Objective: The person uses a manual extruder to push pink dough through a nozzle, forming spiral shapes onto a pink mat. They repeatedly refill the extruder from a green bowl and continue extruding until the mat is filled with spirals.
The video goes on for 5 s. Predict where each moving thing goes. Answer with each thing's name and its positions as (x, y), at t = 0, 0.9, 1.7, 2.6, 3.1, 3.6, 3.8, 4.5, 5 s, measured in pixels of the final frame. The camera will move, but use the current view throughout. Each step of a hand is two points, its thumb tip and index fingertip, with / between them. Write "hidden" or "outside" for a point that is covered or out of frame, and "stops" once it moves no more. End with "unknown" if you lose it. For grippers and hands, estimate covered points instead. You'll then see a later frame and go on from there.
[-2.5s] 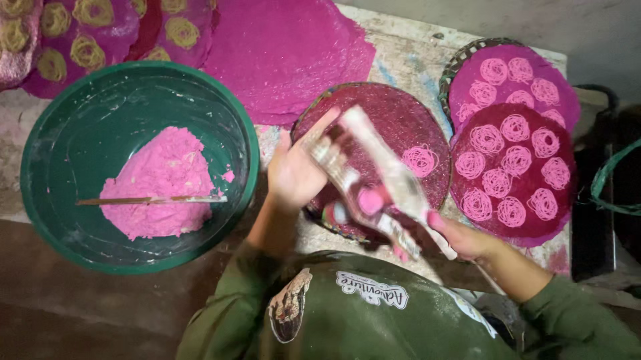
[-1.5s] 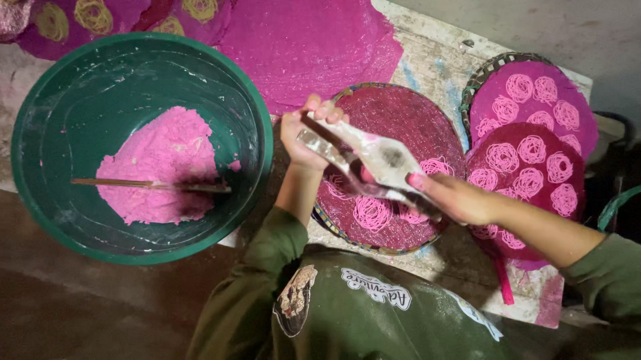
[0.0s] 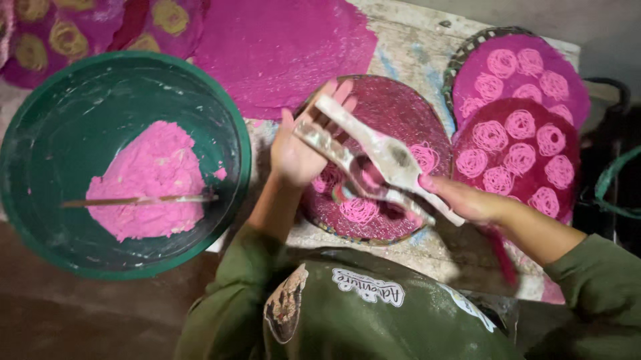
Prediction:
metal hand dough extruder: (386, 165) (405, 121) (413, 113) (324, 104) (327, 101) (342, 83) (343, 74) (372, 61) (368, 48)
left hand: (286, 110)/(331, 92) (324, 45)/(344, 66) (371, 87)/(387, 100) (228, 54)/(256, 73) (234, 57)/(259, 71) (261, 49)/(310, 61) (284, 74)/(313, 85) outside/(311, 15) outside/(307, 9)
right hand: (425, 177)/(409, 207) (437, 139)/(436, 168) (446, 133)/(437, 143) (360, 113)/(365, 123) (361, 108)/(372, 123) (375, 94)/(381, 109) (375, 89)/(381, 106) (406, 71)/(408, 86) (399, 60)/(400, 71)

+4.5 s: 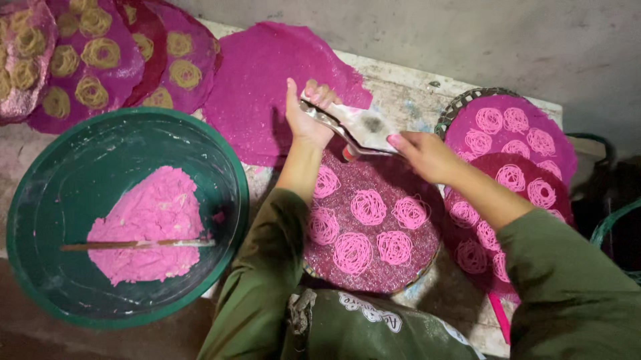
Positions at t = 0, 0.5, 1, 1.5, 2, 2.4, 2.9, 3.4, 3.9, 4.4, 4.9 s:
metal hand dough extruder: (362, 129) (358, 118) (375, 116) (400, 108) (449, 175) (464, 197) (473, 209) (425, 243) outside (33, 316) outside
long dough knife: (137, 244) (137, 244) (137, 244) (137, 244) (137, 244) (137, 244) (137, 244) (137, 244) (137, 244) (125, 244) (112, 244)
left hand: (285, 70)/(306, 92) (284, 66)/(304, 86) (305, 71)/(333, 74) (345, 119)/(343, 111) (336, 195)/(347, 186) (339, 199)/(350, 187) (337, 200)/(346, 192) (318, 255)/(320, 213) outside outside/(23, 355) outside
right hand: (392, 138)/(396, 148) (386, 129)/(389, 135) (403, 128)/(411, 142) (423, 130)/(423, 147) (474, 208)/(442, 205) (485, 238)/(450, 233) (492, 254)/(454, 245) (423, 295)/(419, 275) outside (98, 257)/(46, 260) (92, 269)/(91, 259)

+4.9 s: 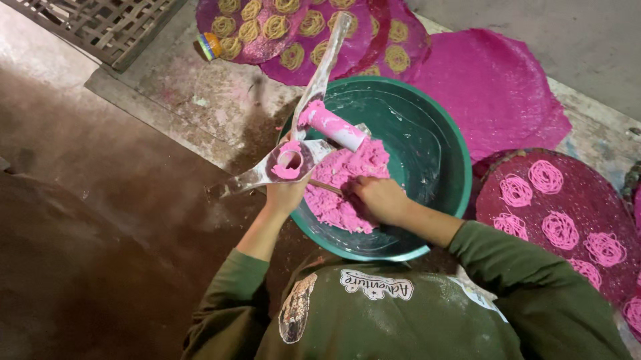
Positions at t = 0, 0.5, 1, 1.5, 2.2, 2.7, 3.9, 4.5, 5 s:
metal hand dough extruder: (302, 148) (284, 144) (283, 143) (270, 145) (322, 168) (322, 168) (317, 137) (322, 162) (339, 169)
long dough knife: (329, 187) (372, 148) (377, 161) (383, 178) (411, 147) (408, 153) (381, 182) (407, 156) (409, 164)
left hand: (314, 160)/(307, 148) (299, 156)/(292, 141) (298, 157)/(291, 145) (284, 152)/(272, 132) (342, 181)/(336, 157) (333, 171)/(328, 139) (323, 139)/(288, 101) (341, 179)/(337, 145) (357, 189)/(355, 154)
right hand: (354, 202)/(351, 193) (374, 150)/(381, 144) (360, 169)/(360, 163) (391, 189)/(377, 187) (429, 167)/(427, 161) (429, 176)/(433, 172) (388, 187)/(370, 169) (432, 172)/(407, 163) (388, 187)/(385, 177)

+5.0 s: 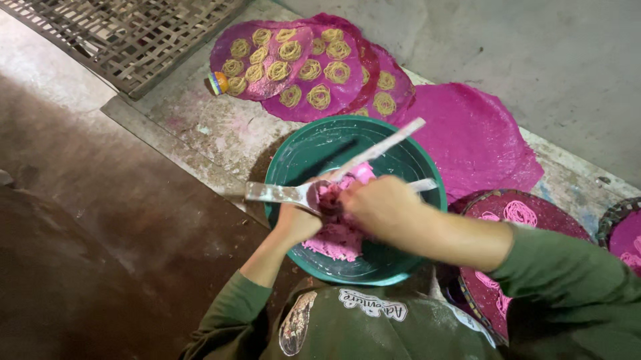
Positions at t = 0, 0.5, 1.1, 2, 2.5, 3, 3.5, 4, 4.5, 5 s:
metal hand dough extruder: (319, 192) (312, 180) (259, 139) (448, 303) outside outside outside outside outside (640, 320)
long dough knife: (386, 193) (387, 184) (345, 207) (313, 218) stops
round woven tray with dark red mat: (516, 225) (516, 225) (516, 225) (516, 225) (516, 225) (581, 296) (539, 289) (558, 288) (555, 277) (546, 274)
left hand: (333, 211)/(333, 180) (320, 191)/(309, 159) (272, 155)/(253, 138) (458, 314)/(463, 285) (595, 320)/(620, 297) (634, 231)/(627, 232) (523, 220)/(516, 210) (508, 285)/(498, 268) (518, 292)/(509, 258) (620, 250)/outside
right hand: (357, 207)/(355, 198) (371, 200)/(367, 191) (352, 215)/(337, 198) (493, 342)/(491, 322) outside outside outside outside outside outside/(612, 359)

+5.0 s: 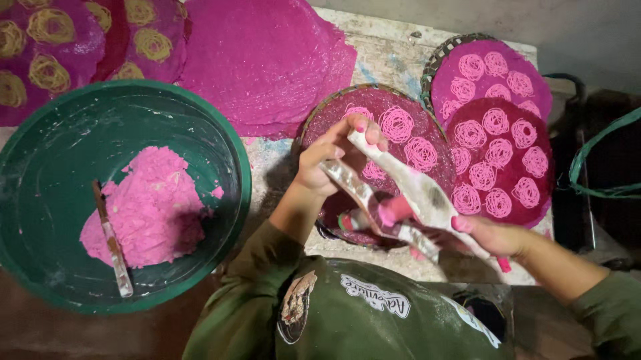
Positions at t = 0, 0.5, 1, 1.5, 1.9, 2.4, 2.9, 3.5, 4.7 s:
metal hand dough extruder: (406, 200) (374, 158) (374, 158) (381, 157) (396, 155) (399, 214) (387, 213) (388, 211) (539, 255)
round magenta mesh mat: (265, 62) (265, 62) (265, 62) (265, 62) (265, 62) (265, 62) (265, 62) (265, 62) (278, 52)
left hand: (340, 152)/(361, 133) (295, 102)/(311, 98) (297, 98)/(310, 98) (307, 101)/(331, 110) (328, 172)/(326, 152) (312, 149)/(338, 162) (303, 150)/(324, 162) (311, 148)/(340, 159) (290, 91)/(288, 95)
right hand: (454, 219)/(423, 227) (410, 175)/(396, 203) (408, 175)/(402, 210) (418, 174)/(403, 180) (428, 180)/(411, 187) (436, 226)/(422, 252) (418, 230)/(419, 248) (418, 229)/(414, 239) (539, 296)/(505, 262)

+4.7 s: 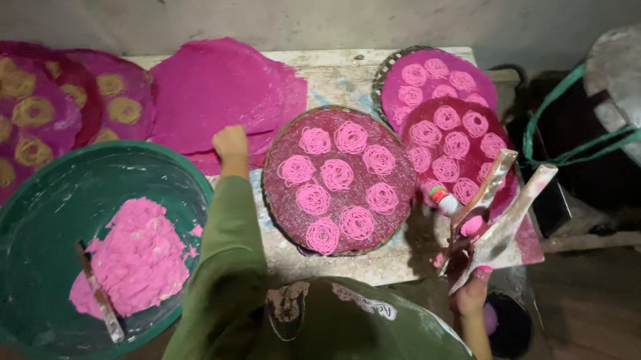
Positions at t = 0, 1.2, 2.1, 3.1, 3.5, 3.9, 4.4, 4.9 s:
metal hand dough extruder: (486, 228) (503, 243) (349, 209) (429, 197) (354, 220) (322, 189) (319, 183) (328, 172)
round woven tray with dark red mat: (340, 180) (340, 180) (340, 180) (255, 164) (225, 151) stops
round magenta mesh mat: (228, 95) (329, 175) (322, 173) stops
left hand: (238, 126)/(239, 130) (386, 193)/(398, 175) (258, 163)/(290, 171) (257, 170)/(261, 173) (257, 165)/(297, 148) (227, 145)/(253, 157) (224, 139)/(252, 150) (249, 136)/(281, 138)
right hand: (491, 266)/(461, 242) (508, 284)/(482, 251) (387, 214)/(385, 243) (461, 226)/(422, 225) (392, 214)/(381, 242) (353, 200)/(363, 214) (346, 193)/(359, 205) (355, 183)/(368, 195)

